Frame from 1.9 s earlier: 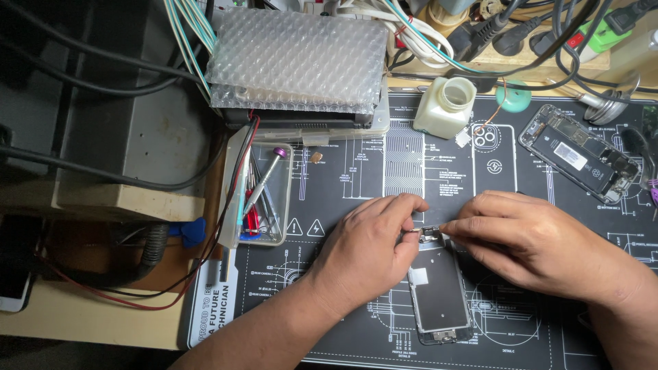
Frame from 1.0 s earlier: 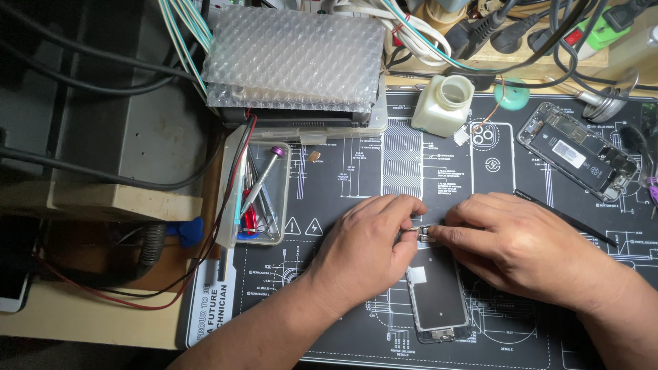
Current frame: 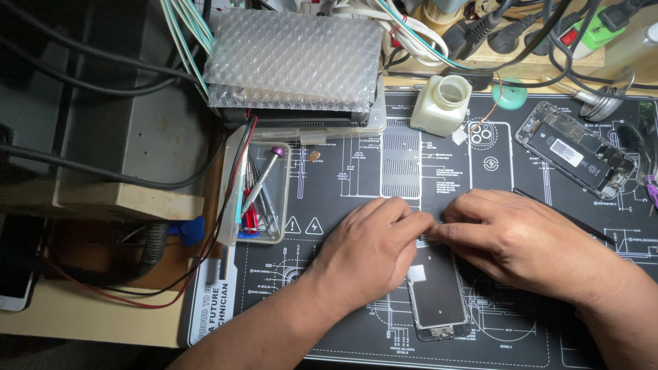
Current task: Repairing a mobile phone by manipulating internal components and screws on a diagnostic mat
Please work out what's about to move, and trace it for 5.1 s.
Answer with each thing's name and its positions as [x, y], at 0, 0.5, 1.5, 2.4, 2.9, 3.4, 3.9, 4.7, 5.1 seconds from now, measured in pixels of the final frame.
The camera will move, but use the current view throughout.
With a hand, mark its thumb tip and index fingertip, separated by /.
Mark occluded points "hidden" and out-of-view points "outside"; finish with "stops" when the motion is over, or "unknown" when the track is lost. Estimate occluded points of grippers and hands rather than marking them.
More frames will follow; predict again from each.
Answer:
silver precision screwdriver with black cap: hidden hidden hidden hidden hidden hidden hidden [520, 225] [559, 163]
left hand: [401, 243]/[417, 233] [410, 249]/[409, 244] [415, 245]/[410, 247] [411, 242]/[420, 229] [408, 233]/[410, 232] [413, 248]/[423, 241] [433, 242]/[427, 243] [426, 245]/[430, 238] [420, 254]/[422, 244]
right hand: [448, 247]/[432, 234] [466, 250]/[440, 231] [457, 243]/[449, 233] [432, 237]/[444, 232] [435, 233]/[450, 232] [439, 233]/[455, 232] [474, 219]/[468, 206] [545, 246]/[555, 237] [547, 177]/[559, 156]

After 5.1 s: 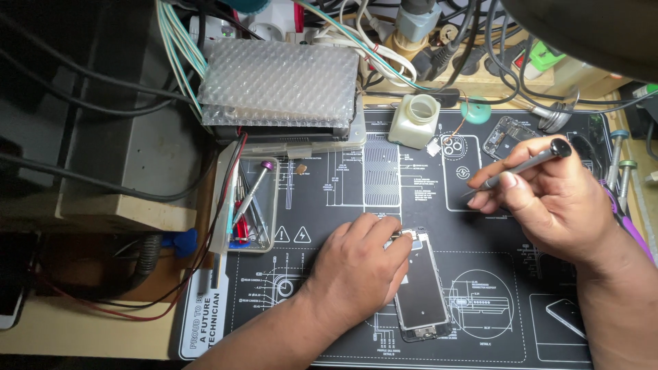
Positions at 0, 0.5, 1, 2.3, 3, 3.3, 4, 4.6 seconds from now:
silver precision screwdriver with black cap: [516, 170] [476, 176] [458, 183] [453, 188] [465, 203] [460, 206] [464, 210] [464, 213]
left hand: [401, 257]/[401, 248] [403, 261]/[392, 256] [402, 254]/[390, 258] [404, 255]/[392, 255] [405, 251]/[401, 245] stops
right hand: [507, 183]/[516, 164] [454, 181]/[446, 167] [434, 181]/[426, 169] [436, 193]/[432, 179] [453, 213]/[433, 224] [450, 214]/[431, 223] [451, 219]/[443, 220] [455, 223]/[442, 222]

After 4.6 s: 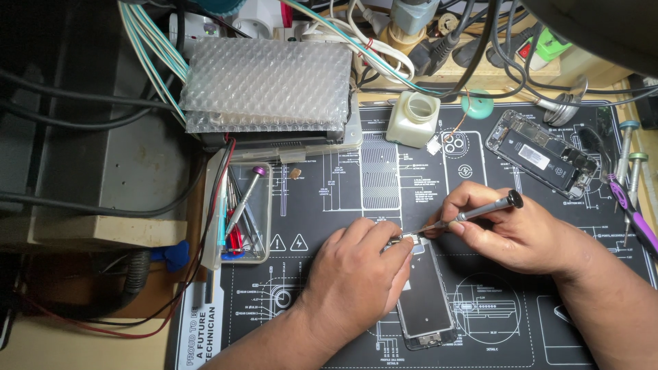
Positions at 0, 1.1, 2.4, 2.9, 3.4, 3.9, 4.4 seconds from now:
silver precision screwdriver with black cap: [469, 216] [462, 241] [428, 232] [427, 231] [426, 234] [422, 235] [516, 179]
left hand: [407, 256]/[406, 247] [409, 255]/[406, 246] [411, 262]/[413, 238] stops
right hand: [459, 226]/[446, 225] [441, 251]/[437, 236] [426, 242]/[438, 227] [440, 240]/[435, 217] [431, 251]/[432, 218] [430, 247]/[427, 227] [481, 187]/[490, 174]

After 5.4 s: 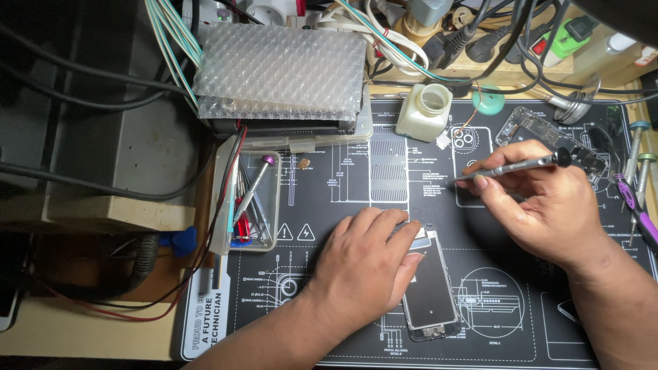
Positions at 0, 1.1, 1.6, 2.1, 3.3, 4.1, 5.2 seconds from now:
silver precision screwdriver with black cap: [508, 169] [460, 217] [521, 189] [639, 135] [554, 150] [509, 146] [541, 138]
detached phone screen assembly: [429, 283] [424, 285] [422, 282] [404, 265] [404, 268] [423, 285] [405, 264]
left hand: [418, 261]/[417, 227] [395, 243]/[395, 231] [400, 235]/[403, 232] [380, 219]/[381, 221] [384, 223]/[382, 228] [396, 237]/[395, 240] [378, 215]/[380, 214]
right hand: [480, 183]/[493, 171] [443, 232]/[438, 223] [494, 207]/[496, 187] [582, 145]/[609, 125] [525, 161]/[523, 154] [488, 156]/[489, 155] [510, 147]/[518, 139]

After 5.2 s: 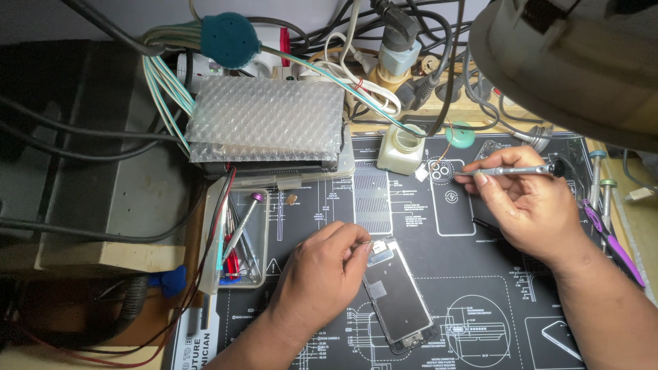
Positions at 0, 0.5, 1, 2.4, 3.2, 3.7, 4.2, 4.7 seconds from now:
silver precision screwdriver with black cap: [508, 172] [512, 177] [477, 197] [582, 289] [607, 286] [640, 281] [602, 280] [603, 279]
open phone body with battery: [519, 177] [519, 177] [519, 177] [548, 197] [544, 196] [481, 303] [475, 283] [470, 276]
detached phone screen assembly: [396, 294] [396, 292] [383, 290] stops
left hand: [363, 248]/[366, 247] [360, 245]/[363, 246] [346, 235]/[347, 235] [526, 218]/[551, 169] [522, 221]/[528, 177] [493, 305]/[489, 264] [487, 300]/[475, 258] [461, 305]/[480, 243]
right hand: [481, 180]/[488, 172] [485, 184]/[490, 176] [456, 209]/[451, 198] [558, 290]/[551, 279] [576, 284]/[571, 276] [613, 278]/[611, 267] [572, 278]/[578, 270] [572, 278]/[577, 270]

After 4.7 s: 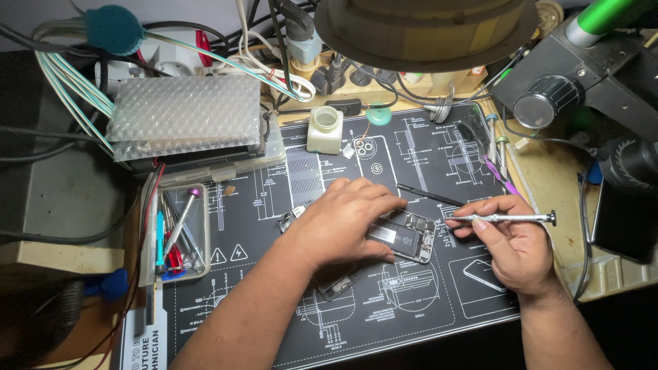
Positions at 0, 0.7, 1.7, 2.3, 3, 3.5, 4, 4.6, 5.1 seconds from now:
silver precision screwdriver with black cap: [502, 218] [504, 209] [507, 211] [501, 208] [484, 210] [465, 213] [474, 212] [472, 212] [468, 212]
left hand: [394, 261]/[404, 205] [393, 254]/[402, 225] [393, 255]/[402, 224] [392, 256]/[402, 223] [396, 258]/[403, 224] [407, 235]/[405, 228] [392, 209]/[395, 205] [314, 144]/[320, 167] [360, 163]/[359, 164]
right hand: [480, 222]/[483, 214] [484, 215]/[484, 214] [515, 210]/[497, 169] [476, 218]/[474, 209] [464, 222]/[463, 212] [445, 225]/[442, 213] [452, 219]/[452, 209] [452, 220]/[447, 211] [451, 220]/[446, 211]

